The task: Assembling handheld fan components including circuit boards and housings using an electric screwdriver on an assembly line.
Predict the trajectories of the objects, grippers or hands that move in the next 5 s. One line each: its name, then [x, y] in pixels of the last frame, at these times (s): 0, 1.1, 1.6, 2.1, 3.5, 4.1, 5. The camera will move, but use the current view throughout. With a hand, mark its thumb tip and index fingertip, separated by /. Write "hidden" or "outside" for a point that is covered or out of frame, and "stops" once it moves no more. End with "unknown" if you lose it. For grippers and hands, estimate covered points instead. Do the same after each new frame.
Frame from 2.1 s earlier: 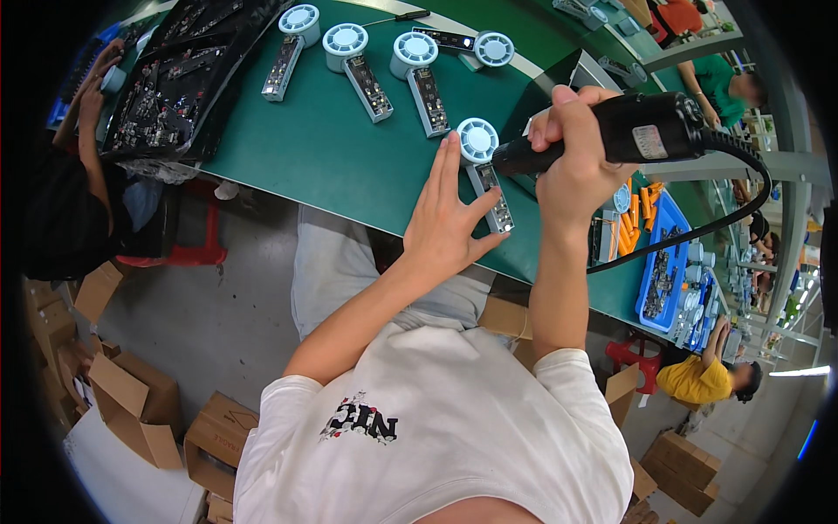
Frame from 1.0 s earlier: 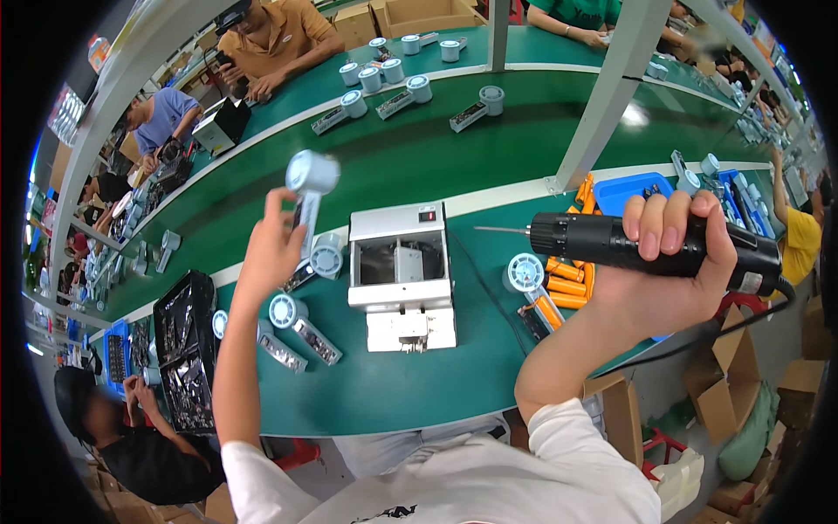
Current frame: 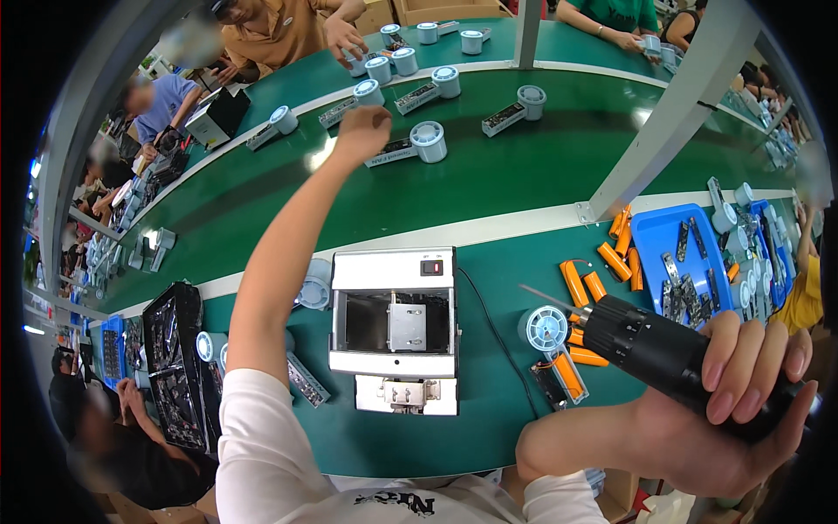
black electric screwdriver: [681, 367] outside [403, 454] [376, 506] [334, 510] [320, 486] [317, 499]
light blue handheld fan: [299, 373] [296, 352] [369, 423] [379, 416] [383, 415] [385, 414] [379, 417]
left hand: [390, 125]/[391, 121] [303, 350]/[257, 328] [381, 433]/[334, 400] [410, 467]/[390, 453] [417, 462]/[382, 437] [417, 463]/[383, 438] [406, 468]/[380, 442]

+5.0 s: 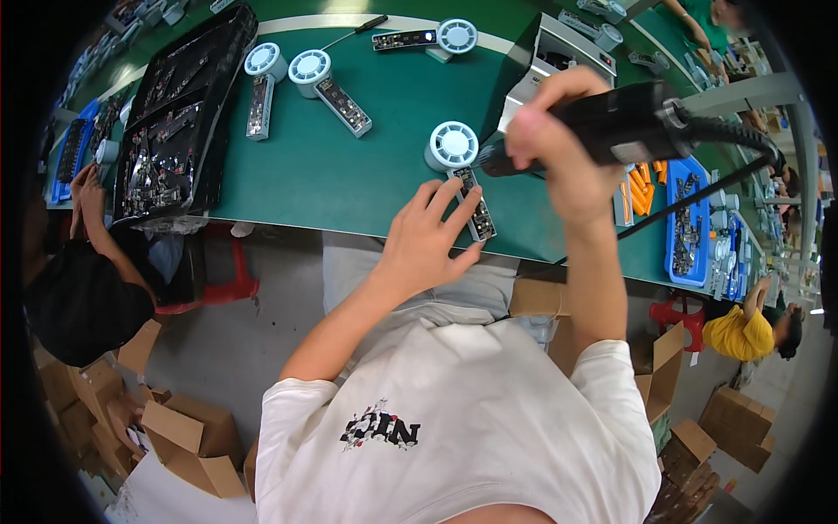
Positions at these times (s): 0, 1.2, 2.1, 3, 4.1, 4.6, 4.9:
black electric screwdriver: [587, 131] [614, 186] [651, 168] [633, 173] [729, 124] [659, 107] [633, 170]
light blue handheld fan: [463, 177] [458, 155] [453, 155] [460, 156] stops
left hand: [480, 241]/[478, 192] [484, 196]/[482, 172] [484, 199]/[477, 171] [491, 210]/[482, 170] stops
right hand: [530, 97]/[548, 96] [583, 140]/[601, 143] [631, 125]/[642, 134] [614, 120]/[627, 127] [745, 75]/[743, 83] [636, 54]/[643, 74] [615, 117]/[629, 123]

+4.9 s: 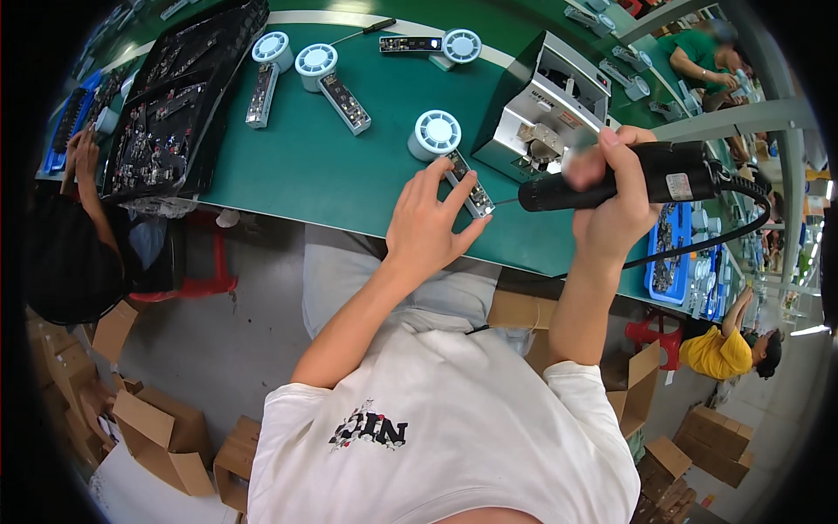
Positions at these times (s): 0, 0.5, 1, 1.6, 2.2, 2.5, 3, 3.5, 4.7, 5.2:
black electric screwdriver: [619, 179] [610, 178] [612, 180] [609, 178] [607, 190] [665, 120] [621, 160] [594, 157] [576, 152] [576, 160]
light blue handheld fan: [452, 160] [451, 160] [450, 160] [450, 160] [449, 159] [452, 160] [479, 194] [478, 195] [482, 191] [497, 195]
right hand: [605, 130]/[617, 137] [592, 137]/[606, 141] [595, 137]/[607, 140] [588, 133]/[603, 140] [578, 157]/[593, 157] [656, 68]/[661, 85] [602, 107]/[615, 117] [565, 105]/[581, 115] [529, 127]/[545, 130] [534, 143]/[550, 132]

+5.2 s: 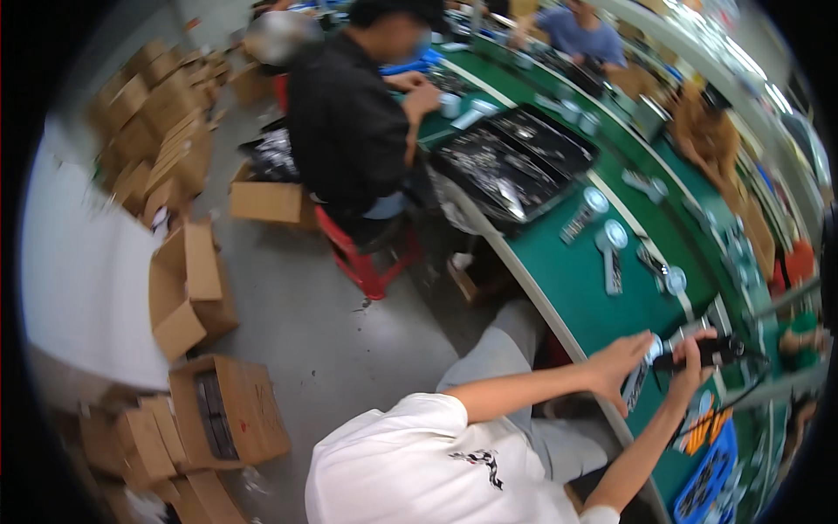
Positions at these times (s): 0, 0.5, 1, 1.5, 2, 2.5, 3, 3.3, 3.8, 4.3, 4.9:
black electric screwdriver: [700, 354] [694, 359] [691, 446] [653, 444] [649, 445] [646, 446] [652, 446] [652, 441] [650, 451] [734, 397] [736, 342]
light blue handheld fan: [642, 369] [639, 363] [633, 377] [721, 262] [726, 293] stops
light blue handheld fan: [647, 185] [647, 185] [647, 185] [647, 185] [647, 185] [648, 195] [654, 334] [628, 351] stops
left hand: [620, 411]/[650, 334] [616, 406]/[652, 331] [630, 390]/[652, 344] [697, 265]/[722, 240] [693, 242]/[711, 233] [634, 198]/[637, 194] [646, 348]/[635, 338] [623, 370]/[611, 361] [612, 392]/[623, 365] [599, 394]/[625, 368] [605, 396]/[623, 370]
right hand: [688, 337]/[696, 336] [700, 343]/[703, 344] [703, 434]/[701, 431] [653, 427]/[654, 432] [649, 428]/[652, 433] [654, 425]/[655, 430] [661, 423]/[659, 428] [660, 420]/[659, 425] [659, 427]/[658, 431] [752, 378]/[746, 379] [741, 308]/[734, 322]

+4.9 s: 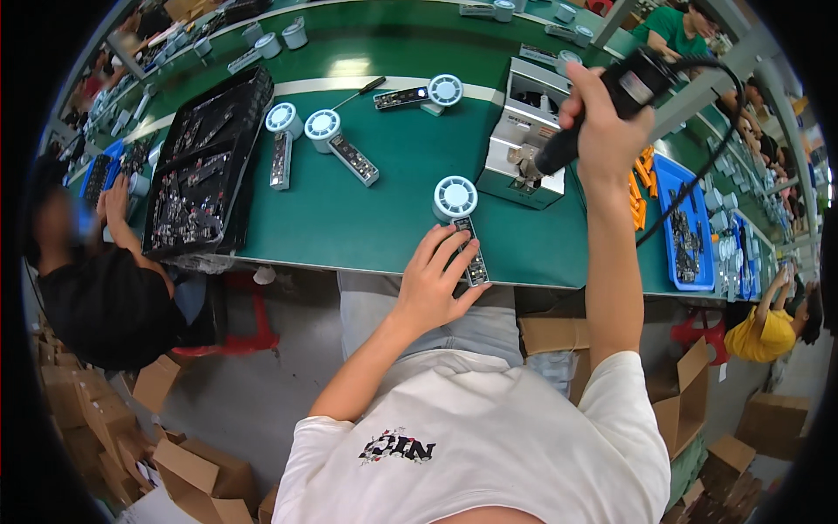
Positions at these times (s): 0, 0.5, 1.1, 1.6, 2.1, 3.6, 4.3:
black electric screwdriver: [605, 114] [554, 140] [551, 136] [547, 133] [545, 150] [566, 178] [559, 180]
light blue handheld fan: [462, 227] [466, 224] [465, 226] [464, 226] [466, 224] [447, 189] [447, 188]
left hand: [483, 283]/[476, 244] [484, 284]/[480, 245] [483, 285]/[479, 245] [485, 283]/[480, 244] [487, 280]/[479, 243] [479, 243]/[467, 206] [478, 243]/[466, 205]
right hand: [574, 63]/[578, 89] [521, 96]/[524, 120] [504, 101]/[509, 116] [493, 104]/[503, 122] [474, 150]/[495, 148] [517, 146]/[536, 154] [515, 149]/[535, 150]

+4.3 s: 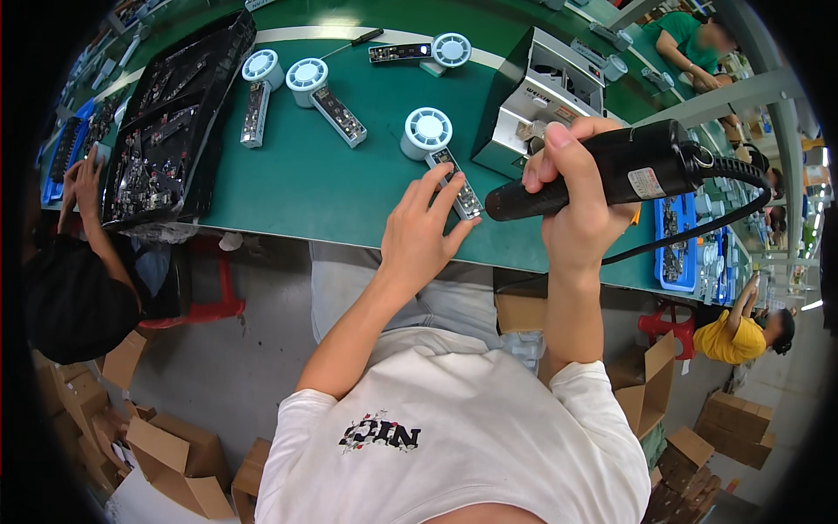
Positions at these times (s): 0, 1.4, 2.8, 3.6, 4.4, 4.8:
black electric screwdriver: [593, 174] [644, 94] [595, 152] [594, 186] [602, 169] [653, 141]
right hand: [548, 129]/[568, 134] [630, 47]/[627, 55] [542, 118]/[559, 128] [568, 196]/[579, 171] [564, 194]/[570, 173] [652, 99]/[646, 102]

